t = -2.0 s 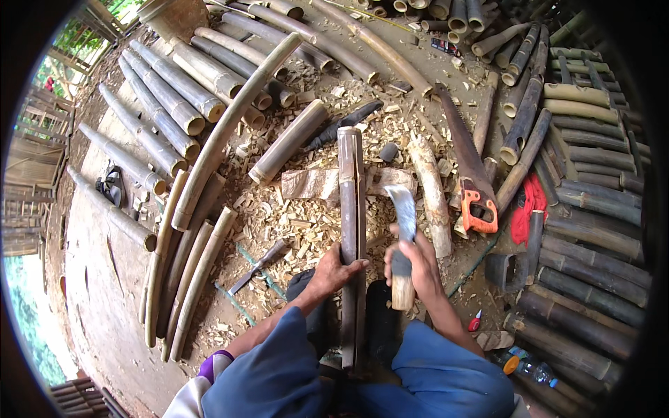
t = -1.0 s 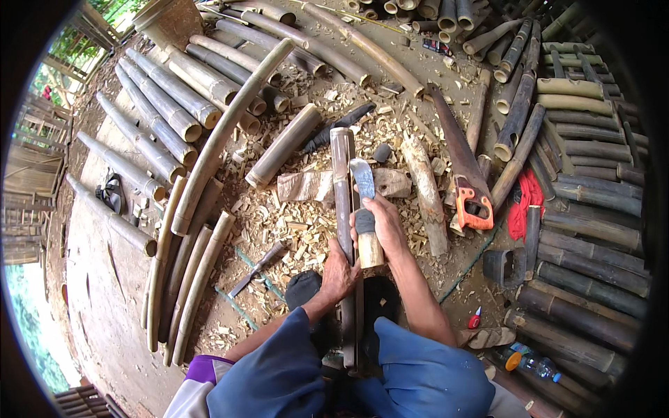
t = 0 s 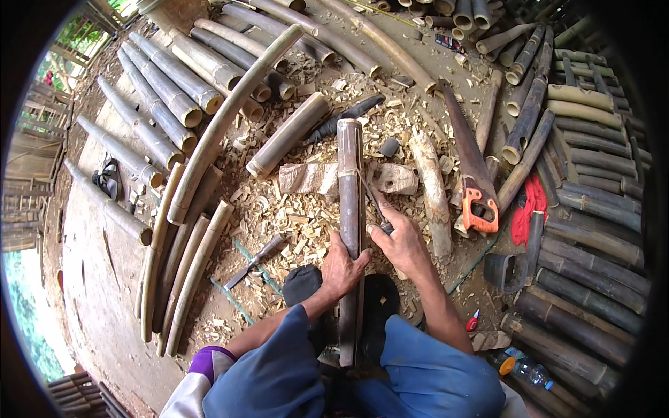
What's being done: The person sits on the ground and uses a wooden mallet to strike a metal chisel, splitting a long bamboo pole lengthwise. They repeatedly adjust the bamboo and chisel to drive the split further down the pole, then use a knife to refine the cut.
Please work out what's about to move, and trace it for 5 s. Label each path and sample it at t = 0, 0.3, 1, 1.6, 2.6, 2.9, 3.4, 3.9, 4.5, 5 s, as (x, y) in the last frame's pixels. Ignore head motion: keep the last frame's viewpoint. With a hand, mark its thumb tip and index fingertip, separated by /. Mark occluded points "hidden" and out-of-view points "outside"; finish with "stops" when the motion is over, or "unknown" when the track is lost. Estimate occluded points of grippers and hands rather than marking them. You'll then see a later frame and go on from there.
dark slotted bamboo tube: (352, 236) (351, 236) (350, 235) (352, 237) (348, 207) (349, 206) (350, 205) (348, 215) stops
curved knife with wooden handle: (384, 222) (383, 226) (370, 215) (371, 194) (382, 278) (380, 273) (374, 251) (378, 262) (377, 250) (374, 194)
left hand: (367, 251)/(342, 243) (367, 251)/(341, 243) (369, 248)/(343, 241) (367, 251)/(341, 241) (359, 237)/(348, 226) (358, 237)/(348, 228) (358, 236)/(348, 227) (358, 251)/(342, 240) stops
right hand: (371, 227)/(377, 190) (375, 231)/(375, 189) (358, 213)/(368, 180) (360, 191)/(368, 168) (377, 269)/(370, 256) (376, 264)/(367, 246) (369, 243)/(362, 234) (376, 250)/(368, 248) (371, 240)/(363, 233) (369, 178)/(362, 176)

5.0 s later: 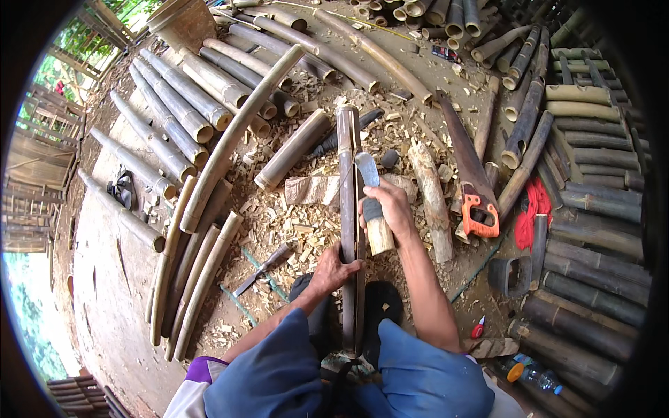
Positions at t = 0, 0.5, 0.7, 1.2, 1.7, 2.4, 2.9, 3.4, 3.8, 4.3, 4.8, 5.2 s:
curved knife with wooden handle: (372, 203) (379, 154) (387, 200) (379, 287) (371, 285) (370, 270) (375, 274) (367, 248) (364, 233) (366, 206) (372, 196) (387, 206)
right hand: (367, 187)/(361, 186) (372, 144)/(370, 142) (376, 196)/(375, 189) (379, 298)/(375, 260) (365, 294)/(373, 255) (360, 274)/(374, 243) (366, 279)/(374, 244) (357, 248)/(371, 220) (351, 237)/(368, 216) (359, 205)/(370, 182) (362, 199)/(366, 176) (373, 204)/(374, 180)

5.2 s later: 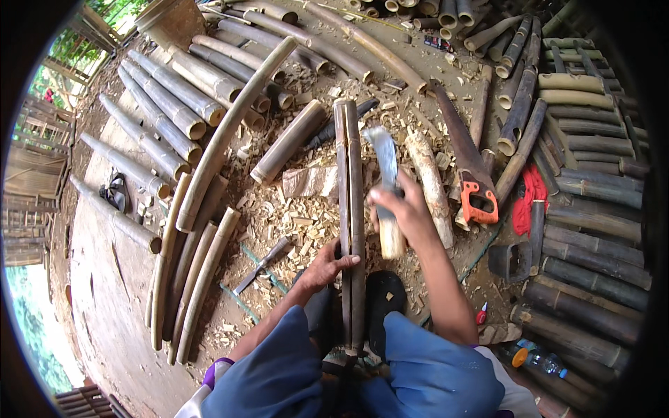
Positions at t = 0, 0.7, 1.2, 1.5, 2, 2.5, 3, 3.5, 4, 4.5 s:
dark slotted bamboo tube: (352, 224) (351, 224) (349, 225) (351, 226) (353, 237) (355, 233) (356, 230) (358, 231) (377, 153) (329, 168)
curved knife with wooden handle: (388, 193) (388, 284) (376, 254) (380, 251) (379, 211) (380, 208) (372, 219) (369, 174) (481, 213) (484, 257)
left hand: (359, 258)/(358, 242) (371, 258)/(343, 244) (366, 257)/(342, 244) (368, 256)/(342, 246) (367, 287)/(357, 265) (366, 240)/(351, 217) (370, 240)/(347, 230) (374, 242)/(346, 229) (405, 143)/(376, 116) (345, 208)/(361, 196)
right hand: (375, 191)/(374, 167) (381, 279)/(377, 263) (367, 250)/(367, 240) (372, 246)/(370, 232) (369, 204)/(370, 177) (368, 211)/(363, 186) (361, 215)/(361, 204) (360, 165)/(362, 153) (481, 204)/(478, 186) (480, 252)/(482, 233)

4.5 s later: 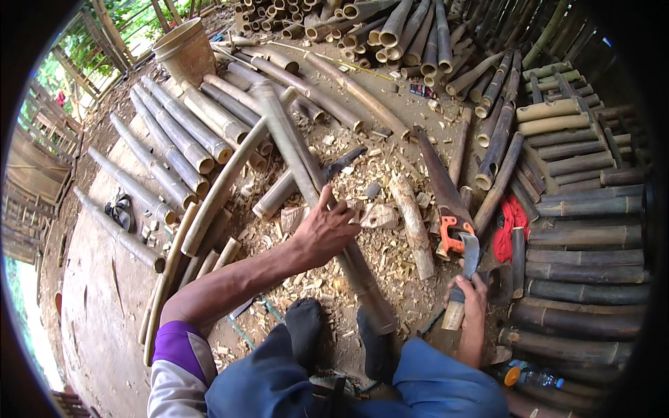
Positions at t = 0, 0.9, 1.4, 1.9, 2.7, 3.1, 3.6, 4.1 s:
dark slotted bamboo tube: (323, 207) (344, 245) stops
curved knife with wooden handle: (463, 282) (368, 302) (369, 302) (363, 244) (360, 204) (358, 187) (367, 155) (373, 295)
left hand: (336, 241)/(350, 231) (355, 301)/(345, 291) (355, 302)/(344, 293) (355, 305)/(342, 296) (354, 307)/(339, 297) (355, 305)/(339, 295) (354, 306)/(344, 295) (356, 303)/(341, 287)
right hand: (459, 277)/(461, 261) (362, 297)/(361, 284) (363, 296)/(359, 285) (357, 233)/(353, 226) (354, 190)/(350, 193) (352, 174)/(349, 178) (363, 141)/(360, 147) (363, 302)/(368, 275)

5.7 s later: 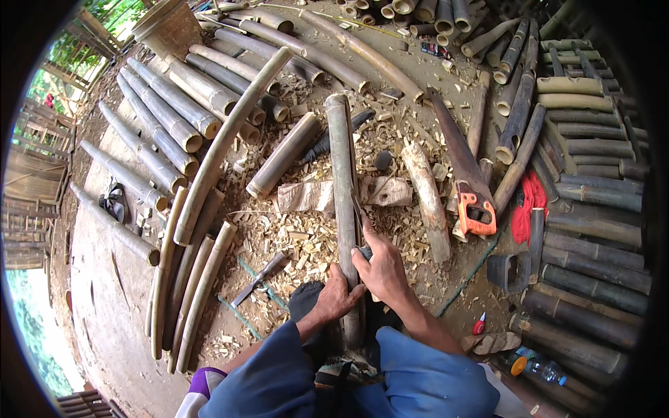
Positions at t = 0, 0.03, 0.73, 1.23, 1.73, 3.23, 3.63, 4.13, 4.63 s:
dark slotted bamboo tube: (347, 219) (347, 220) (350, 222) (347, 244) (349, 244) (350, 243) (350, 242) (352, 235) (349, 235)
curved knife with wooden handle: (364, 246) (365, 243) (368, 192) (367, 236) (364, 210) (385, 209) (374, 229) (386, 293) (382, 303)
left hand: (364, 287)/(340, 272) (365, 287)/(341, 273) (364, 282)/(341, 267) (366, 266)/(340, 256) (366, 268)/(341, 260) (363, 268)/(352, 247) (363, 260)/(361, 244) (363, 282)/(347, 261) (360, 281)/(356, 261)
right hand: (356, 246)/(368, 213) (357, 245)/(369, 212) (358, 194)/(369, 172) (358, 241)/(370, 213) (354, 213)/(367, 189) (379, 201)/(372, 187) (367, 229)/(360, 217) (378, 292)/(375, 283) (372, 311)/(372, 281)

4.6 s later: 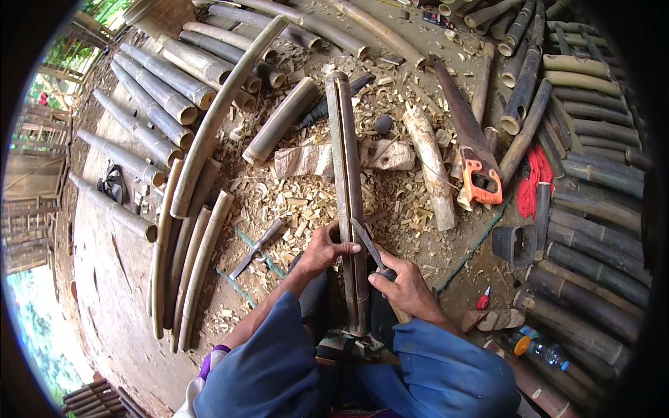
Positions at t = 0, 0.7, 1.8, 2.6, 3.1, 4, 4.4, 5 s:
curved knife with wooden handle: (384, 272) (365, 246) (364, 154) (386, 265) (382, 233) (376, 157) (373, 110) (364, 138)
left hand: (361, 249)/(357, 228) (358, 246)/(351, 227) (362, 250)/(352, 230) (370, 243)/(346, 228) (366, 241)/(340, 230) (366, 243)/(341, 233) (366, 249)/(344, 233) (359, 259)/(349, 231)
right hand: (374, 279)/(374, 248) (358, 247)/(360, 237) (352, 154)/(355, 142) (376, 266)/(375, 256) (373, 227)/(370, 223) (368, 144)/(361, 140) (365, 101)/(361, 101) (352, 138)/(350, 126)

